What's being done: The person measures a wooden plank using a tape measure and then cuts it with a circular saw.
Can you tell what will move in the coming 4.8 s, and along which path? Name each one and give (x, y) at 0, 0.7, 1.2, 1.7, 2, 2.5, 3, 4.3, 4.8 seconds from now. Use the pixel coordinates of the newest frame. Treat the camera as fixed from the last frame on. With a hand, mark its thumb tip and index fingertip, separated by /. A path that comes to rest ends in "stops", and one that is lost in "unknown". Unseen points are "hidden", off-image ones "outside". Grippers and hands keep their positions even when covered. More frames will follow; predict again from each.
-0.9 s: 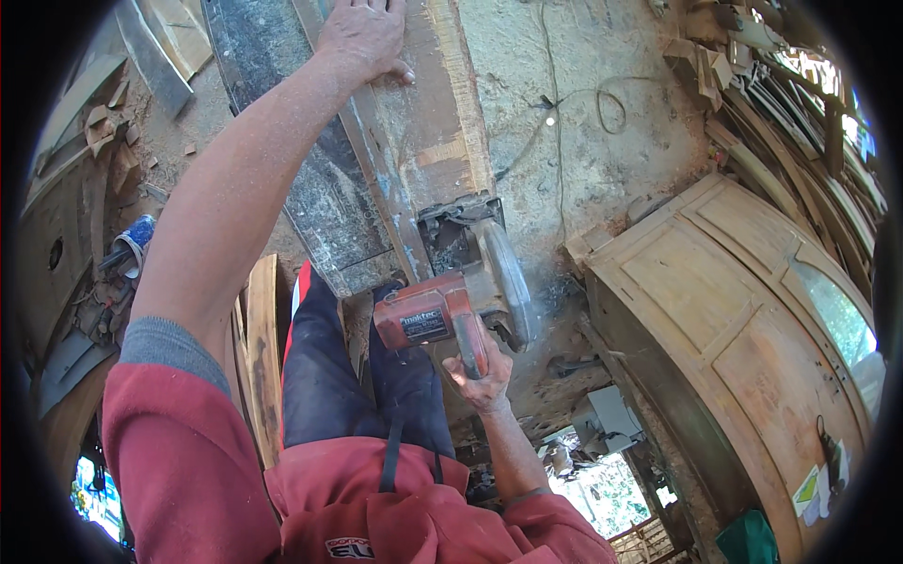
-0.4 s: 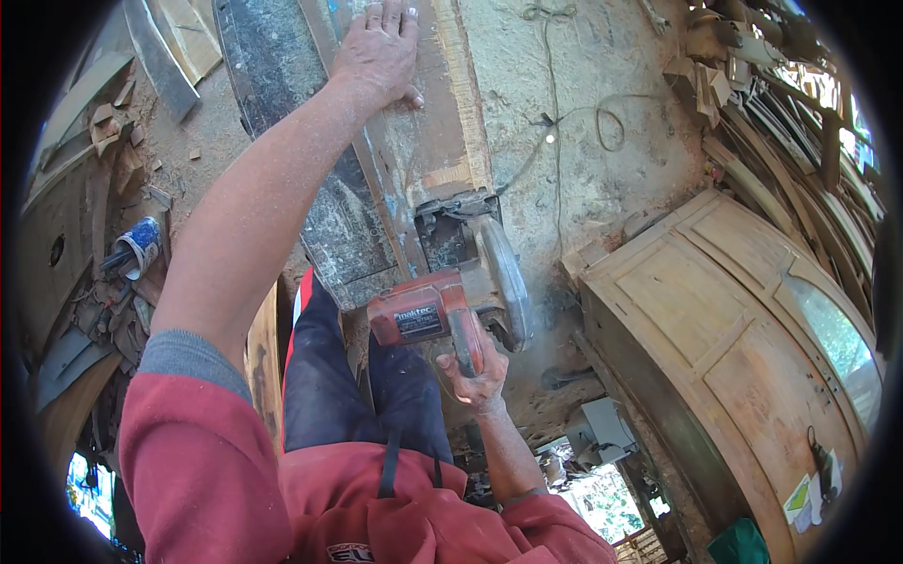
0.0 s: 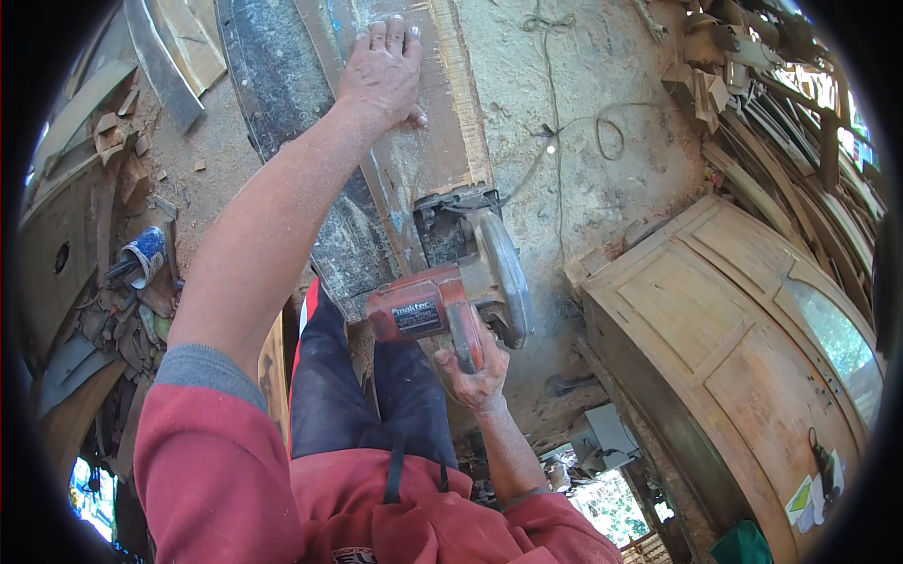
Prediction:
red and grey circular saw: (454, 279) (446, 250) (444, 223) (435, 183) (427, 158) (415, 125) (412, 118) (387, 16) outside
right hand: (437, 353)/(472, 310) (425, 320)/(466, 272) (415, 296)/(457, 246) (398, 260)/(448, 207) (388, 234)/(441, 181) (376, 191)/(430, 144) (372, 190)/(428, 138) (343, 67)/(403, 27) (335, 30)/outside

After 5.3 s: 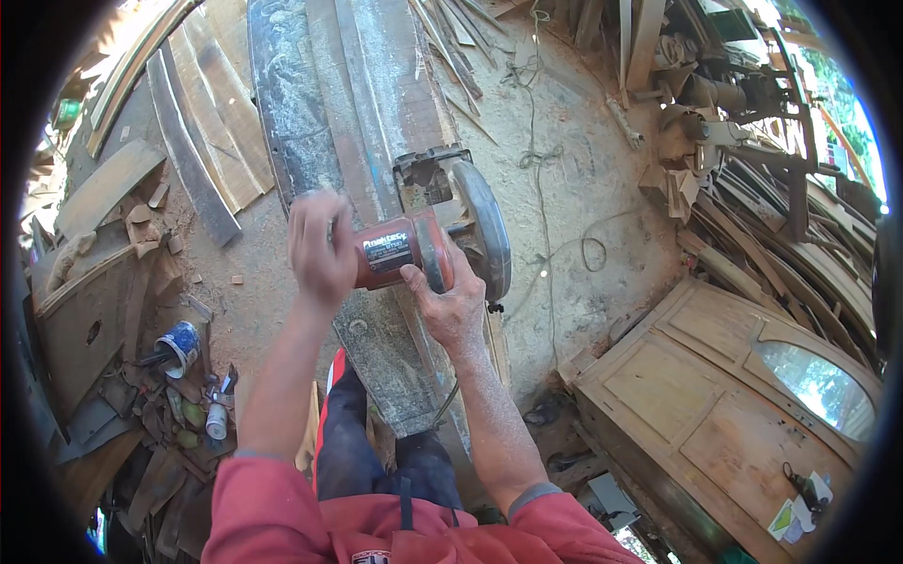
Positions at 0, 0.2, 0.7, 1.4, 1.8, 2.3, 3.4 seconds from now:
red and grey circular saw: (435, 228) (430, 223) (429, 206) (411, 168) (400, 146) (399, 128) (415, 216)
left hand: (369, 223)/(364, 205) (427, 390)/(442, 382) (458, 346)/(470, 337) (459, 367)/(460, 364) (456, 348)/(457, 342) (462, 367)/(464, 364) (468, 364)/(474, 366)
right hand: (411, 269)/(446, 225) (407, 263)/(440, 221) (402, 242)/(434, 199) (389, 192)/(415, 158) (376, 168)/(405, 136) (376, 148)/(404, 118) (395, 255)/(429, 209)

